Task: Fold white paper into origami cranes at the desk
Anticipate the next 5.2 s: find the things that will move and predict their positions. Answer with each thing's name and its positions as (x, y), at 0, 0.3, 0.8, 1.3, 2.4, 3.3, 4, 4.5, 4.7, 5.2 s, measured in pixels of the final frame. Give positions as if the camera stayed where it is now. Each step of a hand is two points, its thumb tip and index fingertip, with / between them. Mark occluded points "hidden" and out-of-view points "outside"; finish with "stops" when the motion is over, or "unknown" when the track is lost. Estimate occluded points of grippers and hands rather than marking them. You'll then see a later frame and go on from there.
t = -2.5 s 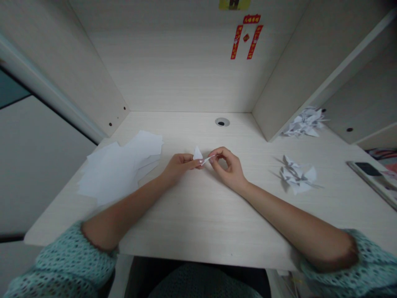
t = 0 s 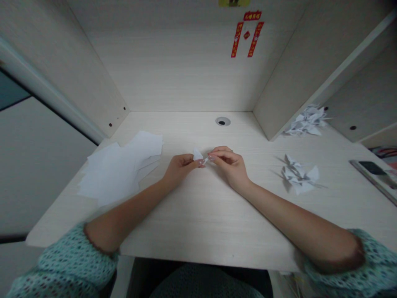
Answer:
left hand: (205, 161)/(202, 167) (205, 162)/(203, 167) (204, 162)/(202, 167) (204, 160)/(202, 166) (205, 162)/(203, 168) (198, 157)/(199, 157) (199, 155)/(200, 156) (200, 157)/(201, 156) (202, 159)/(202, 160) (200, 158)/(200, 159)
right hand: (210, 158)/(209, 156) (210, 157)/(210, 158) (210, 157)/(209, 159) (210, 156)/(208, 159) (216, 152)/(205, 154) (202, 165)/(203, 160) (203, 164)/(205, 166) stops

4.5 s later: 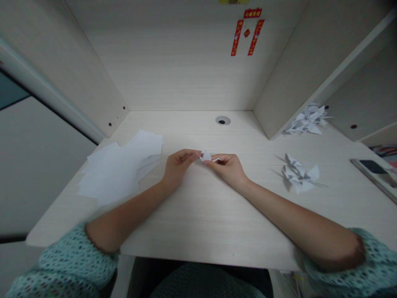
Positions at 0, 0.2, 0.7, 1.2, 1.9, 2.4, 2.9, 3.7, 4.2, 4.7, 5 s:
right hand: (204, 162)/(206, 165) (203, 162)/(205, 164) (203, 161)/(204, 163) (204, 160)/(204, 162) (206, 157)/(207, 163) (205, 158)/(207, 163) (204, 161)/(203, 160) (204, 160)/(203, 163) (204, 160)/(204, 163) (213, 153)/(206, 163) (212, 154)/(208, 158)

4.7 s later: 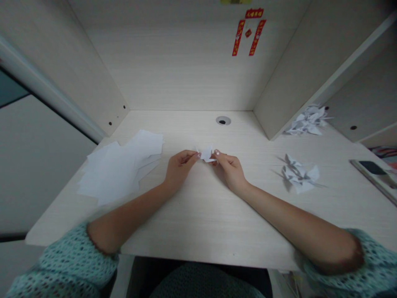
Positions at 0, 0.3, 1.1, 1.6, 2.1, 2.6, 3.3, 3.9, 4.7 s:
white origami crane: (206, 155) (206, 154) (203, 156) (202, 158) (205, 158) (206, 164) (205, 165) (204, 161) (203, 158)
left hand: (201, 156)/(201, 159) (201, 156)/(200, 158) (201, 157)/(194, 153) (205, 162)/(199, 162) (204, 161)/(202, 166) (204, 161)/(200, 171) (203, 161)/(199, 172) (197, 154)/(198, 169) (194, 152)/(196, 167)
right hand: (214, 154)/(206, 163) (213, 154)/(208, 158) (211, 160)/(209, 161) (208, 162)/(206, 163) (211, 158)/(212, 163) (208, 160)/(209, 167) (207, 161)/(209, 171) (212, 157)/(209, 168) (213, 154)/(209, 164)

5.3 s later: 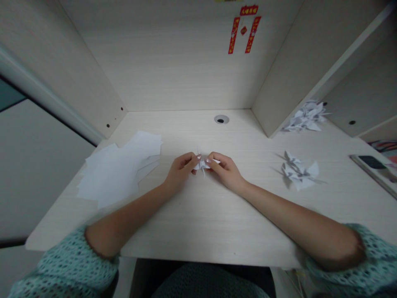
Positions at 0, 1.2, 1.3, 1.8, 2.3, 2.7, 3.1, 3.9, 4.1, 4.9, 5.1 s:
white origami crane: (203, 164) (199, 155) (198, 154) (206, 155) (204, 162) (207, 166) (208, 167) (209, 168) (209, 168) (201, 158) (202, 159)
left hand: (202, 156)/(195, 169) (192, 149)/(192, 166) (192, 148)/(192, 166) (204, 163)/(205, 165) (204, 164)/(202, 159) (204, 166)/(205, 162) (204, 167)/(205, 163) (204, 168)/(207, 165) (204, 168)/(206, 164) (194, 160)/(198, 151) (197, 161)/(199, 152)
right hand: (206, 160)/(208, 169) (210, 154)/(205, 150) (211, 154)/(206, 145) (212, 153)/(206, 149) (210, 158)/(204, 152) (209, 160)/(204, 152) (207, 160)/(204, 158) (207, 161)/(206, 165) (208, 162)/(207, 166) (199, 168)/(198, 171) (200, 167)/(199, 169)

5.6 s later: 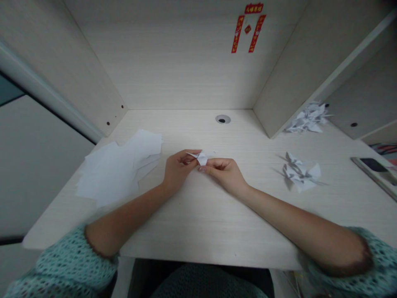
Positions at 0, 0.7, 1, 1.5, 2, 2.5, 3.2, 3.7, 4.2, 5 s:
white origami crane: (202, 158) (203, 158) (196, 152) (201, 157) (285, 151) (284, 153) (290, 158) (293, 158) stops
left hand: (202, 160)/(201, 152) (202, 160)/(203, 157) (196, 155)/(199, 152) (200, 159)/(201, 150) (204, 161)/(202, 154) (204, 160)/(202, 155) (204, 160)/(202, 156) (209, 169)/(208, 167) (218, 204)/(206, 201) (219, 199)/(208, 196)
right hand: (200, 169)/(199, 167) (201, 169)/(203, 171) (205, 167)/(202, 172) (211, 155)/(212, 156) (300, 147)/(300, 147) (300, 151)/(299, 147) (304, 159)/(305, 158) (209, 147)/(202, 143) (156, 159)/(155, 151) (152, 159)/(152, 148)

